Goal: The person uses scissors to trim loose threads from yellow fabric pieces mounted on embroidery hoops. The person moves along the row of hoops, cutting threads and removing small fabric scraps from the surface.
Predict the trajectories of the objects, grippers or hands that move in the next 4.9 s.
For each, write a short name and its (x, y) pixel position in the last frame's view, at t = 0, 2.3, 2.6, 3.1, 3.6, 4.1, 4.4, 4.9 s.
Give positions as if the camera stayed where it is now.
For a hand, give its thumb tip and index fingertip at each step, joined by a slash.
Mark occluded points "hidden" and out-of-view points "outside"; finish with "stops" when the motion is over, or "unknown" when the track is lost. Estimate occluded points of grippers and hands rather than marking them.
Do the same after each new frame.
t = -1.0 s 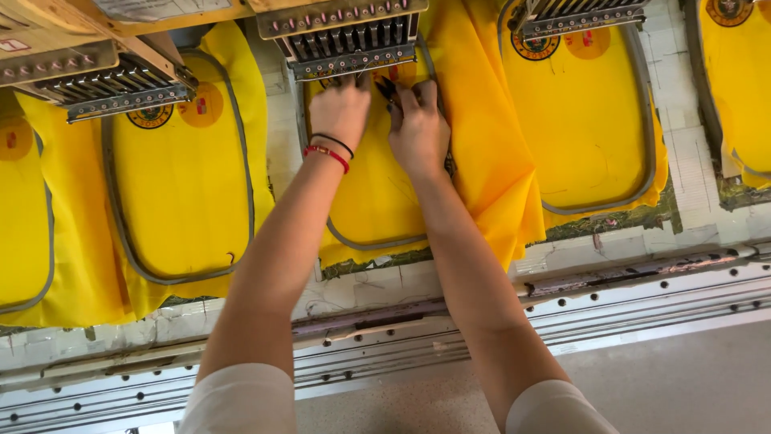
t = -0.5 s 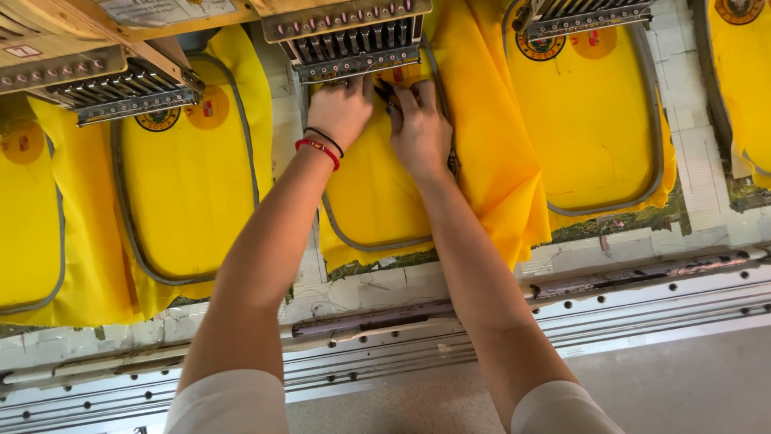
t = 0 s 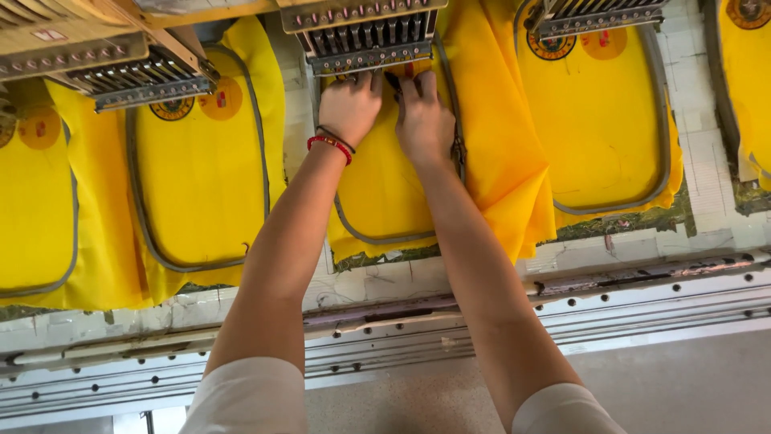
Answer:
thread snips with patterned fabric tag: (396, 87) (519, 347) (521, 349) (520, 343) (275, 228) (225, 116) (231, 114) (229, 111)
left hand: (365, 89)/(375, 74) (176, 141)/(179, 162) (198, 99)/(192, 90) (167, 118)/(174, 114) (137, 96)/(145, 88) (201, 116)/(205, 102) (218, 99)/(226, 91) (214, 95)/(221, 94)
right hand: (411, 110)/(406, 82) (511, 356)/(525, 338) (513, 349)/(530, 340) (510, 345)/(528, 334) (271, 237)/(281, 214) (230, 126)/(232, 107) (235, 123)/(239, 104) (237, 122)/(241, 102)

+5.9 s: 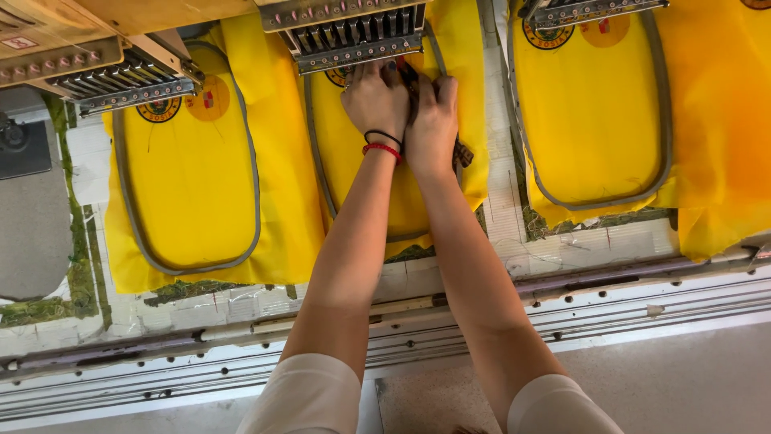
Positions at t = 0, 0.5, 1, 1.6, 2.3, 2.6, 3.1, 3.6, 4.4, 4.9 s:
left hand: (387, 72)/(388, 68) (387, 71)/(390, 73) (374, 95)/(378, 77) (357, 97)/(363, 106) (386, 77)/(387, 61) (368, 84)/(378, 88) (367, 76)/(371, 68) (373, 92)/(373, 92) (357, 103)/(375, 101) (358, 107)/(373, 97)
right hand: (417, 97)/(427, 77) (415, 96)/(418, 77) (415, 84)/(415, 58) (413, 99)/(419, 82) (414, 92)/(426, 74) (410, 100)/(417, 79) (415, 96)/(424, 74) (416, 102)/(418, 73) (411, 94)/(403, 80) (406, 95)/(399, 90)

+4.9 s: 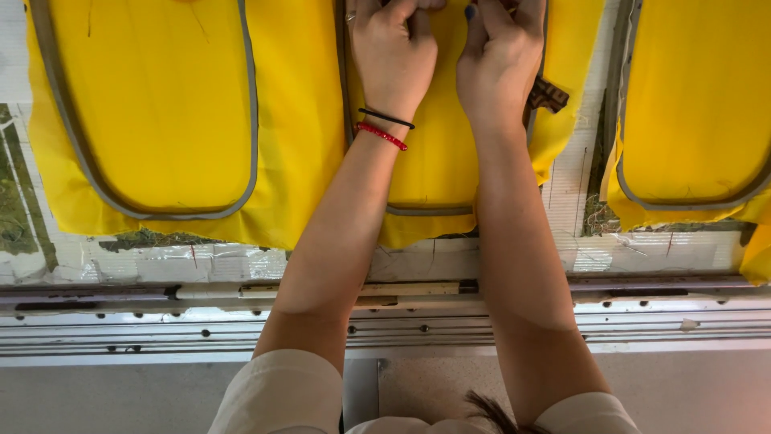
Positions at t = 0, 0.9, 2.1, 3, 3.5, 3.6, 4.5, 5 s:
right hand: (481, 12)/(473, 1) (484, 10)/outside (485, 13)/outside (490, 12)/outside (496, 7)/outside (496, 4)/outside (494, 6)/outside (505, 22)/outside

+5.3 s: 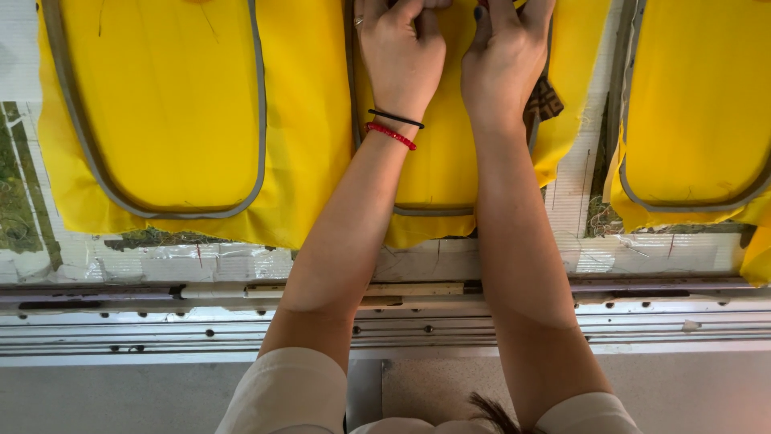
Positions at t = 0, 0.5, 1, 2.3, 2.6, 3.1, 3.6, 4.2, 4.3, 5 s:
thread snips with patterned fabric tag: (484, 6) (469, 23) (456, 72) (456, 72) (456, 72) (456, 72) (456, 72) (459, 120) (459, 128) (465, 120)
left hand: (415, 17)/(443, 6) (414, 21)/(444, 3) (403, 4)/outside (406, 6)/outside (405, 0)/outside (424, 6)/outside outside (452, 136)/(446, 136) (461, 67)/(476, 51) outside
right hand: (498, 10)/outside (500, 30)/outside (507, 7)/outside outside outside outside outside (465, 134)/(484, 162) (464, 129)/(475, 120) (472, 137)/(484, 125)

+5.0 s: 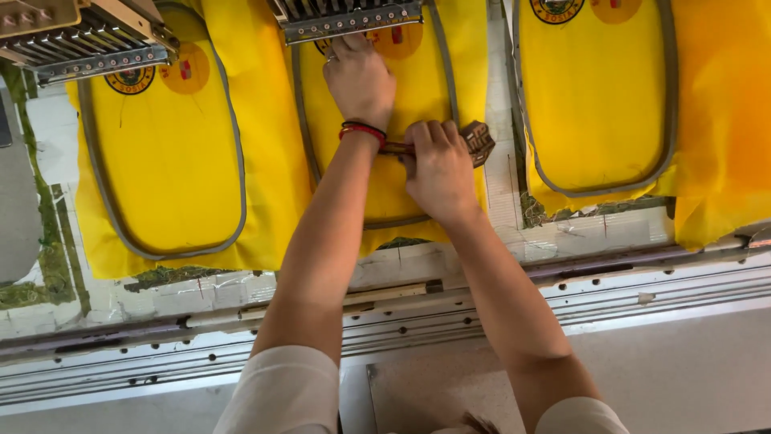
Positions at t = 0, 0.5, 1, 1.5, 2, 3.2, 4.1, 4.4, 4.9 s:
thread snips with patterned fabric tag: (402, 149) (435, 118) (438, 110) (440, 101) (408, 57) (394, 48) (475, 280) (462, 297) (458, 298)
left hand: (361, 50)/(347, 38) (383, 42)/(365, 48) (360, 46)/(343, 42) (362, 54)/(370, 43) (366, 52)/(353, 46) (369, 49)/(362, 47) (399, 94)/(403, 90) (295, 156)/(298, 153) (154, 81)/(153, 66)
right hand: (406, 161)/(410, 150) (440, 130)/(441, 118) (446, 121)/(445, 112) (449, 117)/(447, 100) (401, 67)/(420, 46) (405, 60)/(387, 34) (469, 295)/(469, 269) (450, 313)/(454, 292) (445, 305)/(452, 289)

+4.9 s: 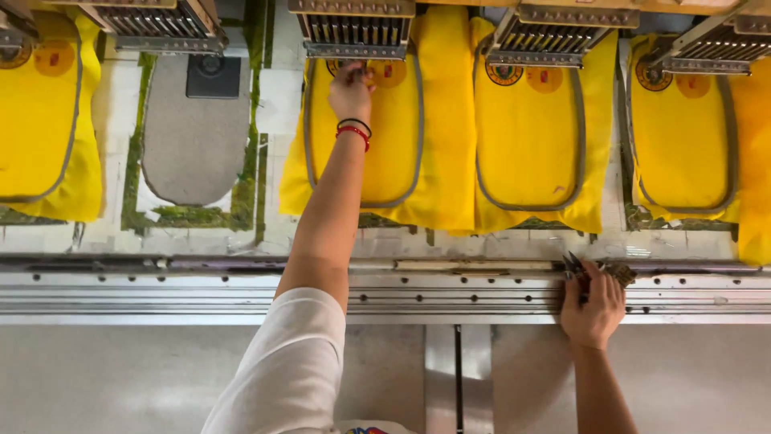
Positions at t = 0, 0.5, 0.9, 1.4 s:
thread snips with patterned fabric tag: (578, 274) (571, 269) (572, 268) (542, 254)
left hand: (356, 73)/(359, 63) (342, 61)/(346, 63) (379, 84)/(370, 71) (371, 111)/(373, 110)
right hand: (577, 272)/(584, 259) (569, 271)/(577, 256) (571, 272)/(577, 257) (533, 253)/(546, 238)

